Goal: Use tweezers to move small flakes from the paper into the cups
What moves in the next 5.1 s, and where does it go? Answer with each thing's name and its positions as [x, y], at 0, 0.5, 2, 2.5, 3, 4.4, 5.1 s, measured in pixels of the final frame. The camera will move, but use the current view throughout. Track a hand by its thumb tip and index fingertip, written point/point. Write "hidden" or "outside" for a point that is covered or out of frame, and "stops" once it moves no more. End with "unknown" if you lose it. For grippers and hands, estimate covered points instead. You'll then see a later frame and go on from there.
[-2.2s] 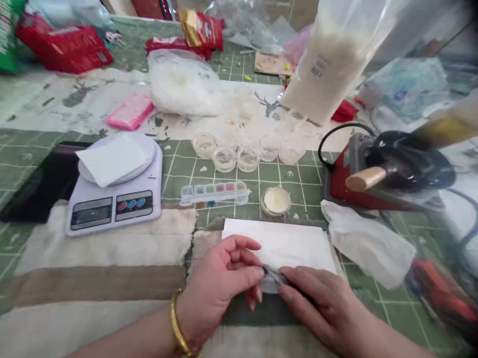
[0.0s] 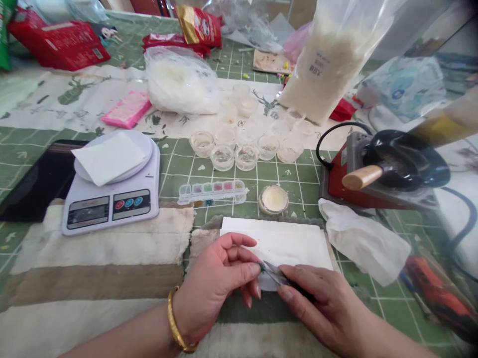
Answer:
left hand: [265, 265]/[255, 245] [267, 266]/[256, 245] [265, 267]/[256, 247] [259, 263]/[250, 244] [241, 242]/[233, 220] [213, 185]/[234, 155] [225, 178]/[240, 162]
right hand: [285, 293]/[278, 291] [283, 292]/[277, 295] [283, 291]/[277, 292] [287, 287]/[282, 265] [301, 275]/[279, 263] [298, 276]/[281, 268] [295, 273]/[278, 267]

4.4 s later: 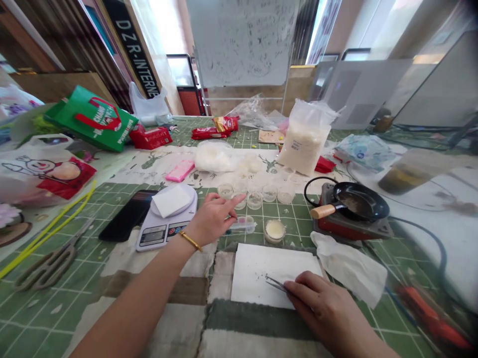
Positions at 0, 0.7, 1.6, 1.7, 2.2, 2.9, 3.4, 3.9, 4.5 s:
metal thread snips with dark handles: [282, 286] [281, 284] [286, 280] [285, 284] [284, 269] [334, 334] stops
flat white paper sheet: [275, 275] [275, 275] [275, 275] [275, 275] [275, 275] [275, 273] [266, 272] [267, 269] [270, 267]
left hand: [233, 217]/[246, 199] [240, 214]/[251, 203] [239, 258]/[237, 250] [240, 259]/[239, 250] [241, 253]/[237, 251] [245, 258]/[243, 248] [243, 261]/[241, 256] [245, 257]/[244, 250] [248, 250]/[250, 249]
right hand: [295, 290]/[284, 288] [294, 289]/[281, 287] [300, 289]/[286, 283] [301, 290]/[287, 288] [298, 281]/[282, 268] [336, 305]/[327, 296] [322, 275]/[322, 252] [300, 274]/[305, 279] [301, 275]/[294, 257]

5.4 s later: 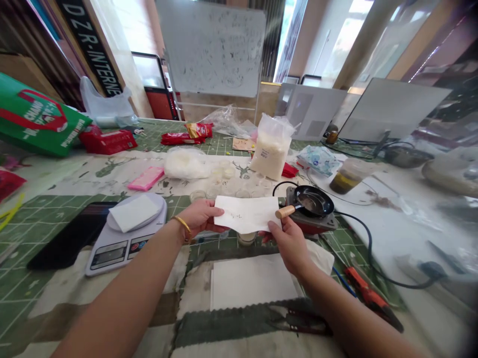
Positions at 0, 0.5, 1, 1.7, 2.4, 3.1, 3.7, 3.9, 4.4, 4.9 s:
flat white paper sheet: [247, 214] [252, 212] [255, 215] [256, 217] [257, 220] [258, 222] [258, 220] [258, 222] [256, 230] [253, 289]
left hand: [229, 214]/[231, 210] [234, 213]/[235, 208] [239, 219]/[238, 210] [238, 223]/[237, 215] [237, 225]/[240, 221] [240, 231]/[241, 231] [240, 226]/[240, 226] [240, 227]/[240, 226] [230, 229]/[233, 222] [216, 263]/[209, 262]
right hand: [268, 221]/[267, 217] [271, 223]/[268, 215] [271, 227]/[268, 217] [272, 232]/[267, 224] [273, 236]/[269, 229] [273, 242]/[268, 233] [277, 246]/[268, 234] [277, 247]/[267, 239] [282, 253]/[276, 248] [295, 290]/[290, 262]

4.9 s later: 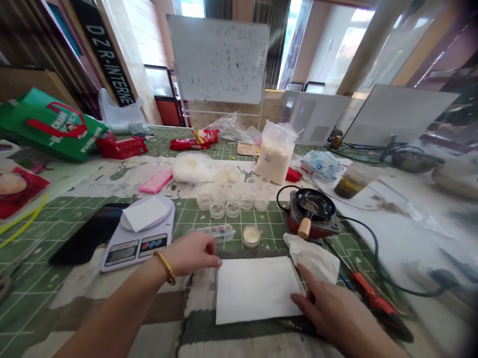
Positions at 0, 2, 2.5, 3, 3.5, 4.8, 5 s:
metal thread snips with dark handles: [297, 324] [320, 297] [286, 276] [285, 259] [288, 277] [293, 265] [290, 278]
small cup filled with cream wax: [251, 237] [241, 248] [244, 260] [255, 269] [246, 261] [251, 261] [246, 263]
left hand: [222, 264]/[215, 263] [248, 263]/[242, 236] [253, 268]/[239, 246] [261, 290]/[255, 252] [261, 285]/[245, 247] [255, 283]/[252, 247] [260, 289]/[249, 246]
right hand: [299, 293]/[294, 266] [337, 317]/[320, 286] [288, 281]/[280, 266] [284, 262]/[278, 251] [292, 287]/[283, 269] [294, 272]/[287, 256] [292, 290]/[284, 269]

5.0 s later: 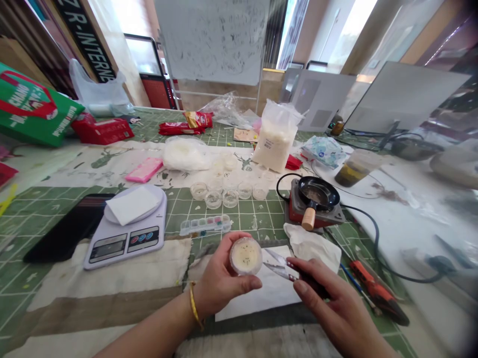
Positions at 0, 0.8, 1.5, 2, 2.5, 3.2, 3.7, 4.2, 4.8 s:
metal thread snips with dark handles: [292, 271] [294, 272] [290, 257] [295, 259] [297, 258] [284, 266] [285, 265] [285, 263] [332, 283]
small cup filled with cream wax: [246, 257] [253, 260] [256, 267] [257, 265] [261, 273] [227, 157] [245, 152] [244, 160] [244, 160]
left hand: [262, 286]/[248, 239] [261, 290]/[256, 244] [266, 306]/[259, 251] [258, 296]/[260, 240] [257, 309]/[260, 235] [234, 170]/[225, 137] [248, 152]/[246, 146] [244, 165]/[237, 166] [270, 243]/[271, 250]
right hand: [296, 284]/[286, 262] [299, 280]/[289, 257] [293, 264]/[285, 249] [298, 268]/[289, 250] [303, 267]/[295, 250] [286, 274]/[280, 258] unknown

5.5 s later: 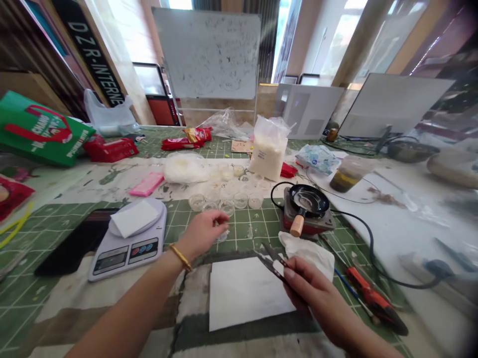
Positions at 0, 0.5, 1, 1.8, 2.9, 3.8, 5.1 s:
metal thread snips with dark handles: [278, 266] [263, 247] [277, 249] [261, 241] [262, 240] [260, 242] [311, 294]
small clear plastic cup: [228, 207] [226, 208] [247, 235] stops
left hand: [231, 227]/[232, 226] [232, 213]/[229, 201] [252, 244]/[247, 215] [240, 238]/[253, 233] [238, 230]/[244, 227] [240, 229]/[243, 231] [234, 228]/[241, 230]
right hand: [284, 267]/[290, 282] [266, 247]/[272, 258] [276, 247]/[282, 258] [259, 243]/[265, 250] [263, 245]/[266, 251] [264, 247]/[266, 253] [321, 308]/[316, 290]

